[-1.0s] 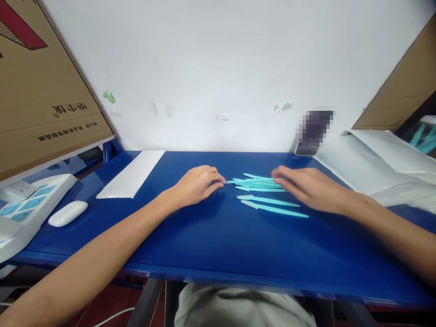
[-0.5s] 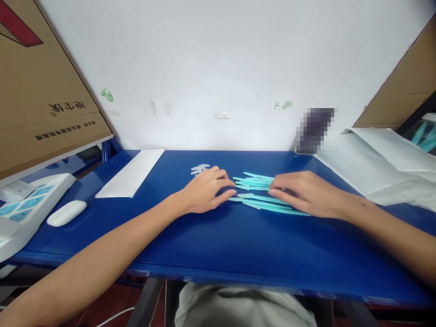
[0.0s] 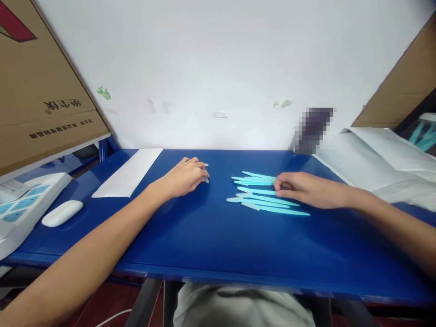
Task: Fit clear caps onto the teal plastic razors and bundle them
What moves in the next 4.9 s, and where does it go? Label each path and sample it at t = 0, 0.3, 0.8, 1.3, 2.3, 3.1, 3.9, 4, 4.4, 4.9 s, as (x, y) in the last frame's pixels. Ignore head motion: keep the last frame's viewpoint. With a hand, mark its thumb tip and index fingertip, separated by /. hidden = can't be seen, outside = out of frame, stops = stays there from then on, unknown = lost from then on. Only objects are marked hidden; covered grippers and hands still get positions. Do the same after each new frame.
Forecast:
teal plastic razor: (261, 192) (259, 169) (255, 177) (255, 180) (256, 197) stops
teal plastic razor: hidden hidden hidden hidden (261, 185) (265, 162) (255, 179) (254, 178) (250, 178) (257, 196)
clear plastic cap: hidden (215, 171) (224, 177) (228, 180) (231, 190) stops
clear plastic cap: hidden hidden hidden hidden (195, 177) (207, 175) (227, 175) (226, 176) (225, 178) (231, 196)
left hand: (203, 178)/(207, 181) (214, 176)/(220, 175) (223, 177)/(224, 177) (227, 180)/(227, 183) (195, 178)/(201, 180) (215, 180)/(221, 185) (226, 179)/(226, 178) (226, 178)/(226, 177) (228, 180)/(228, 180) (232, 190)/(234, 185)
right hand: (274, 193)/(282, 196) (275, 180)/(279, 183) (275, 176)/(276, 178) (276, 178)/(272, 179) (274, 183)/(272, 185) (282, 166)/(285, 172) (272, 181)/(268, 185) (273, 180)/(268, 184) (272, 181)/(268, 184) (270, 185)/(267, 190)

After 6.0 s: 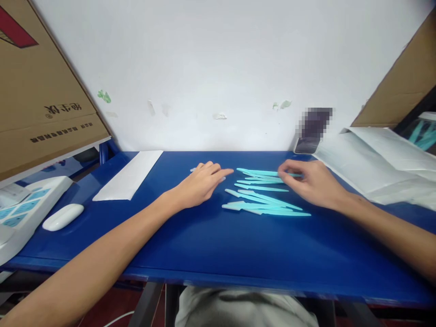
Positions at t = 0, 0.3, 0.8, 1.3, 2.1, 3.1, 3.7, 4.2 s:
teal plastic razor: (261, 173) (255, 177) (254, 174) (261, 189) hidden hidden hidden hidden
teal plastic razor: hidden hidden hidden hidden (255, 183) (249, 184) (251, 182) (265, 198)
clear plastic cap: hidden (225, 176) (227, 171) (240, 185) hidden hidden hidden hidden
clear plastic cap: hidden hidden hidden hidden hidden (224, 184) (229, 184) (244, 191)
left hand: (221, 179)/(230, 175) (225, 171)/(223, 172) (226, 169)/(221, 165) (213, 173)/(220, 171) (217, 183)/(216, 186) (224, 184)/(221, 186) (228, 185)/(224, 187) (198, 171)/(199, 171)
right hand: (280, 174)/(280, 180) (276, 174)/(275, 180) (275, 176)/(272, 180) (275, 187)/(275, 191) (275, 184)/(274, 186) (274, 182)/(263, 183) (272, 184)/(261, 183) (276, 185)/(275, 185)

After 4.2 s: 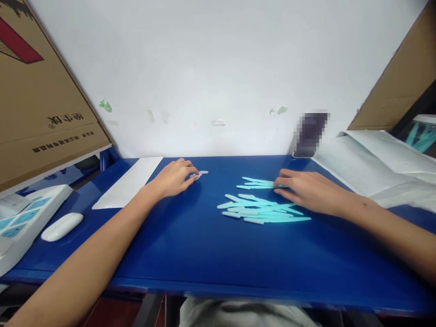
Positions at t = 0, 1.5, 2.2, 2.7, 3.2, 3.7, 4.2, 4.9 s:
teal plastic razor: (259, 187) (253, 186) (250, 184) (257, 200) hidden hidden hidden hidden
teal plastic razor: hidden hidden hidden (260, 184) (265, 187) (255, 188) (252, 187) (257, 203)
clear plastic cap: (196, 176) (225, 181) (227, 182) hidden hidden hidden hidden hidden
left hand: (198, 177)/(199, 177) (221, 183)/(224, 183) (221, 184)/(225, 183) (224, 185)/(228, 179) (200, 182)/(200, 183) (217, 180)/(222, 182) (227, 187)/(229, 186) (202, 177)/(206, 174)
right hand: (276, 189)/(275, 190) (273, 188)/(271, 187) (274, 187)/(272, 186) (268, 191)/(267, 192) (277, 187)/(278, 189) (272, 189)/(270, 192) (273, 188)/(267, 189) (279, 182)/(281, 184)

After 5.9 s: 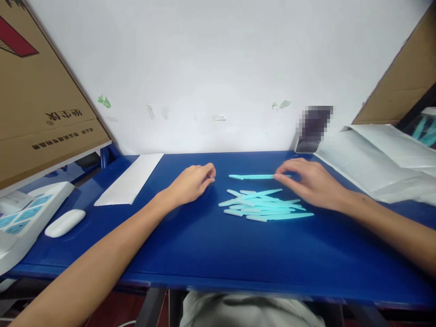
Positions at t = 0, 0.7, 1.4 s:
teal plastic razor: (280, 217) (280, 217) (257, 209)
teal plastic razor: (255, 177) (253, 182) (254, 195)
clear plastic cap: (220, 182) (232, 184) hidden
left hand: (216, 180)/(215, 181) (233, 184)/(229, 184) (250, 218)/(254, 194)
right hand: (276, 177)/(276, 179) (273, 183)/(272, 184) (267, 211)/(259, 194)

